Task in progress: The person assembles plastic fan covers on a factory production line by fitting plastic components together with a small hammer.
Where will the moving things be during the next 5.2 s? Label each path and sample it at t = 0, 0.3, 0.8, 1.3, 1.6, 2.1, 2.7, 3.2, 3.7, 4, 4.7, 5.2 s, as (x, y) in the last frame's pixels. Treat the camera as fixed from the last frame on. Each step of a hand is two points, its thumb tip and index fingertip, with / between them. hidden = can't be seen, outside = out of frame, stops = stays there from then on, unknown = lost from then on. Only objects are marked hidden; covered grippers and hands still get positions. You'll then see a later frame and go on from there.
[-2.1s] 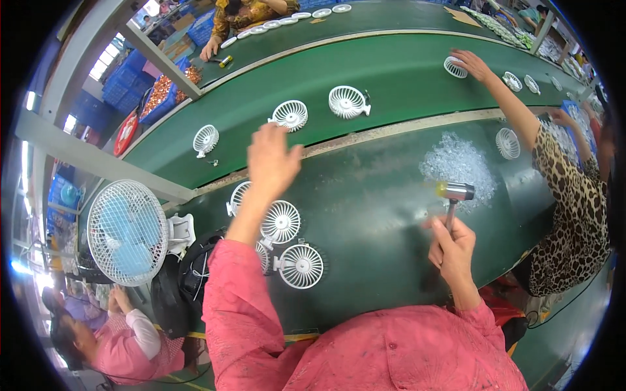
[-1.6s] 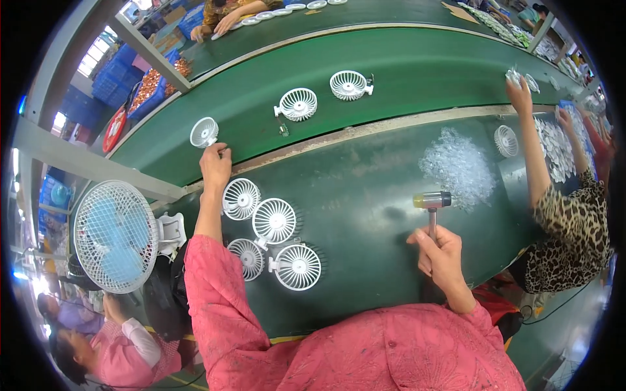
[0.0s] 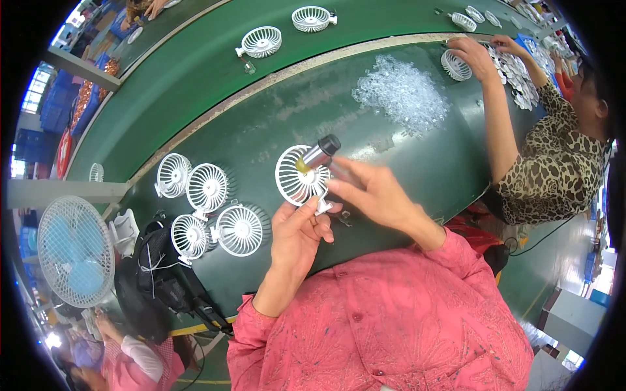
small mallet with yellow and black tips: (331, 162) (326, 183) (332, 180) (320, 210) (358, 145) (350, 142) (377, 122) (368, 102) (348, 119) (377, 103) (347, 145) (349, 149)
white plastic fan cover: (302, 175) (301, 175) (309, 166) (316, 171) (321, 185) (321, 178) (317, 188) (311, 194) (313, 195) (318, 196) (329, 205) (325, 207)
left hand: (312, 198)/(320, 191) (307, 195)/(315, 189) (314, 195)/(315, 185) (318, 194)/(329, 199) (322, 208)/(328, 206) (334, 207)/(334, 188) (328, 217)/(331, 201) (329, 219)/(331, 206) (327, 222)/(326, 208) (332, 220)/(322, 192) (340, 225)/(312, 180) (339, 224)/(309, 179)
right hand: (331, 184)/(328, 166) (335, 214)/(331, 195) (350, 203)/(348, 188) (345, 212)/(337, 201) (345, 180)/(349, 179) (358, 159)/(366, 154) (380, 139)/(387, 144) (378, 121)/(383, 118) (363, 134)/(372, 132) (378, 128)/(381, 131) (350, 171)/(345, 184) (350, 180)/(339, 183)

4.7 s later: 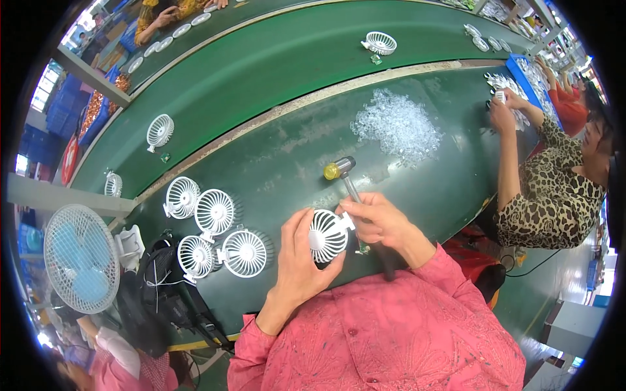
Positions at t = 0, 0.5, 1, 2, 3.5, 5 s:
small mallet with yellow and black tips: (345, 178) (347, 182) (357, 174) (341, 199) (325, 159) (330, 214)
white plastic fan cover: (327, 236) (323, 239) (310, 221) (325, 34) stops
white plastic fan cover: (113, 185) (113, 185) (113, 185) (145, 164) (308, 221) (292, 206)
left hand: (337, 253)/(312, 211) (337, 251)/(309, 210) (314, 223)/(299, 199) (160, 167)/(153, 166) (317, 230)/(332, 225) (313, 229)/(316, 218)
right hand: (348, 203)/(343, 214) (347, 212)/(337, 214) (350, 202)/(347, 197) (345, 220)/(343, 222) (328, 181)/(337, 193) (344, 230)/(347, 219)

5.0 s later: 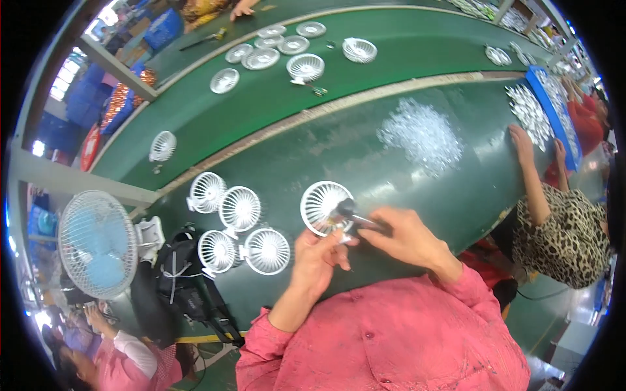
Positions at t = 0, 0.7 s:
small mallet with yellow and black tips: (356, 218) (379, 196)
white plastic fan cover: (327, 207) (342, 233)
left hand: (339, 231)/(342, 221) (351, 250)/(355, 246)

